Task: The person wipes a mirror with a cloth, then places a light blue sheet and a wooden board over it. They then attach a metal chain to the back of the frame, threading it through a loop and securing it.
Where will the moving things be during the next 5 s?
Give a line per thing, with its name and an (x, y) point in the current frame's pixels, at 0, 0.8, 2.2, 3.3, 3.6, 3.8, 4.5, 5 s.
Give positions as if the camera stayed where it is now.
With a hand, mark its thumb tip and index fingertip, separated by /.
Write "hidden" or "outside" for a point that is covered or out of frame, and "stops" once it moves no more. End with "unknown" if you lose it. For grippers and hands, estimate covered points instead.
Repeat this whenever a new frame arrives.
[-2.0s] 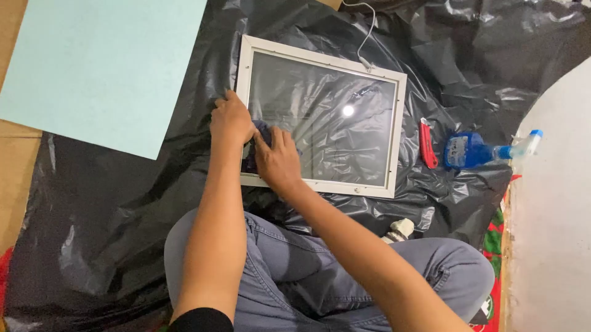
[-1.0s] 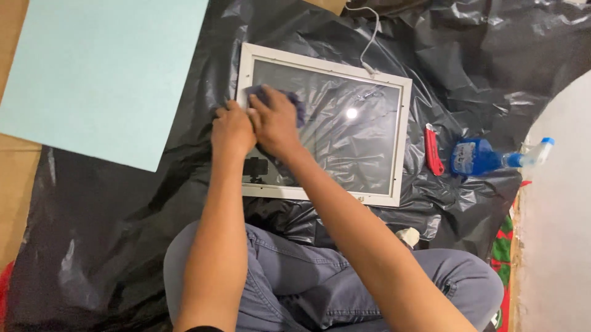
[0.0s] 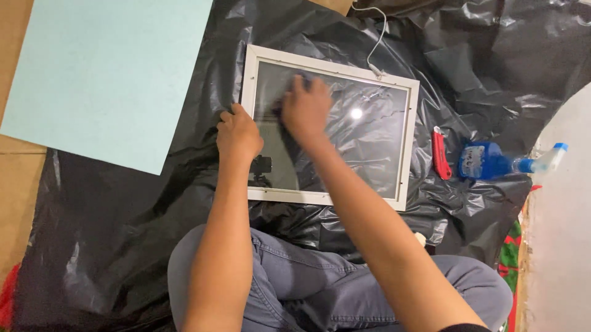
dark purple cloth: (301, 89) (391, 106) (301, 138) (328, 162) (381, 180) (380, 177) (379, 172) (378, 169)
left hand: (248, 136)/(234, 113) (250, 139)/(231, 113) (246, 137)/(230, 108) (336, 156)/(331, 142) (385, 174)/(394, 150) (378, 176)/(385, 155) (376, 188)/(384, 148) (375, 182)/(383, 139)
right hand: (288, 94)/(296, 79) (392, 102)/(401, 100) (284, 146)/(303, 116) (423, 158)/(423, 141) (432, 154)/(432, 137) (437, 153)/(434, 136) (446, 150)/(445, 133) (443, 148)/(444, 132)

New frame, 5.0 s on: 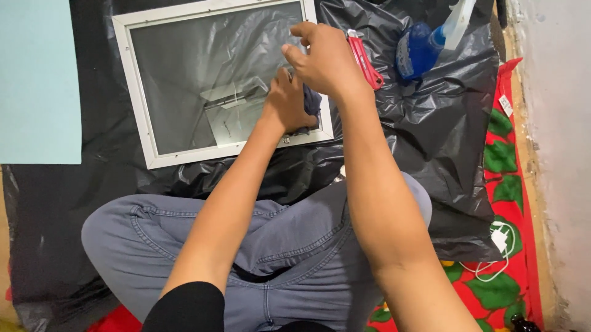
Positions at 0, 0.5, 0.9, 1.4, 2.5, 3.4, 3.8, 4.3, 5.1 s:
dark purple cloth: (307, 103) (302, 103) (196, 110) (233, 106) (202, 108) (179, 80) (187, 63) (283, 39) (182, 57)
left hand: (310, 119)/(296, 69) (310, 115)/(298, 80) (202, 106)/(186, 99) (244, 116)/(231, 89) (200, 115)/(192, 100) (184, 90)/(183, 79) (205, 68)/(182, 50) (301, 57)/(298, 33) (192, 58)/(171, 39)
right hand: (289, 51)/(297, 32) (289, 52)/(295, 33) (286, 55)/(292, 37) (282, 56)/(289, 38) (278, 62)/(285, 46) (275, 76)/(281, 65) (281, 93)/(283, 83) (293, 71)/(298, 73) (287, 80)/(293, 81)

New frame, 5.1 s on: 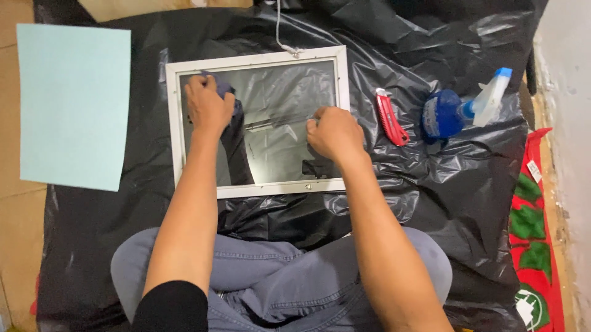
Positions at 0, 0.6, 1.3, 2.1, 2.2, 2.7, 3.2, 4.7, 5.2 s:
dark purple cloth: (218, 94) (319, 75) (329, 161) (283, 116) (282, 143) (259, 116) (245, 115) (200, 169) (315, 165)
left hand: (227, 96)/(210, 78) (326, 86)/(331, 59) (321, 173)/(331, 160) (285, 132)/(292, 112) (284, 160)/(291, 142) (258, 125)/(269, 110) (246, 126)/(253, 110) (208, 182)/(214, 164) (348, 181)/(348, 176)
right hand: (314, 124)/(319, 123) (326, 105)/(331, 120) (321, 120)/(322, 121) (316, 118)/(313, 115) (315, 118)/(313, 114) (311, 124)/(310, 119) (307, 127)/(306, 121) (310, 133)/(311, 124) (311, 131)/(313, 123)

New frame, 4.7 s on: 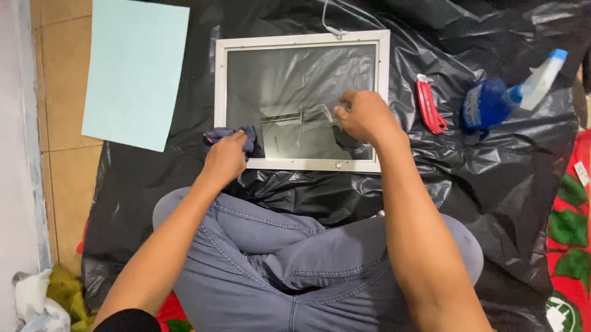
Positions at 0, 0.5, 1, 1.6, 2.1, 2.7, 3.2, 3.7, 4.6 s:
dark purple cloth: (233, 140) (341, 149) (258, 117) (346, 88) (251, 73) (341, 79) (350, 138) (247, 160) (194, 118)
left hand: (239, 153)/(246, 137) (372, 167)/(372, 162) (271, 125)/(264, 110) (370, 104)/(376, 78) (262, 75)/(245, 63) (362, 93)/(364, 69) (366, 150)/(364, 145) (270, 172)/(256, 153) (182, 111)/(180, 100)
right hand: (340, 110)/(342, 104) (341, 109)/(344, 103) (340, 113)/(343, 107) (358, 95)/(355, 92) (337, 103)/(338, 99) (402, 60)/(397, 61) (412, 57)/(404, 58) (355, 89)/(355, 87) (322, 138)/(323, 125)

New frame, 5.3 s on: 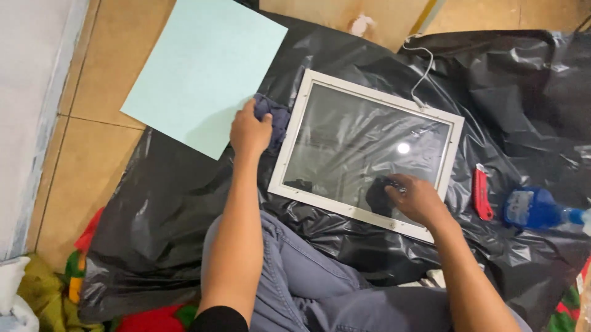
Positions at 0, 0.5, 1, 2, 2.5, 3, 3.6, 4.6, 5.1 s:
light blue sheet: (205, 72) (203, 70) (188, 70) (349, 175) (360, 164) (360, 168) (355, 158) (374, 156) (372, 157)
left hand: (267, 115)/(252, 105) (215, 122)/(178, 137) (185, 116)/(171, 115) (311, 193)/(322, 182) (298, 169)/(316, 147) (294, 167)/(289, 162) (278, 161)/(269, 160) (289, 167)/(273, 156) (282, 165)/(272, 159)
right hand: (391, 191)/(390, 180) (392, 186)/(393, 177) (396, 186)/(398, 177) (462, 169)/(449, 171) (409, 193)/(427, 193) (402, 198)/(419, 181) (387, 212)/(402, 189) (405, 209)/(414, 184) (404, 208)/(414, 184)

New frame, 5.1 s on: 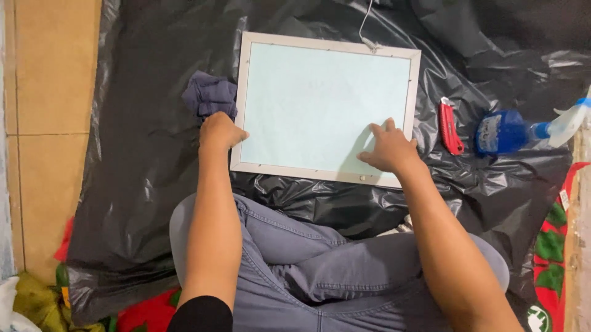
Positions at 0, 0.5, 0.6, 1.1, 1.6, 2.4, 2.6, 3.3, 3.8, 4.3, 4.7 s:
wooden board: outside outside outside outside outside (323, 91) (339, 89) (292, 67) (324, 71) (327, 113) (348, 77)
left hand: (236, 137)/(227, 132) (297, 109)/(287, 99) (306, 84)/(300, 65) outside outside (332, 170)/(334, 182) (320, 166)/(322, 172) (205, 51)/(210, 52) (254, 117)/(251, 111) (236, 111)/(232, 102) (206, 96)/(214, 88)
right hand: (364, 155)/(372, 129) (352, 151)/(359, 124) (351, 152)/(358, 127) (354, 148)/(361, 127) (357, 142)/(363, 121) (447, 116)/(498, 88) (427, 124)/(516, 86) (424, 120)/(408, 115) (408, 106)/(415, 99) (411, 117)/(418, 103) (472, 117)/(467, 105)

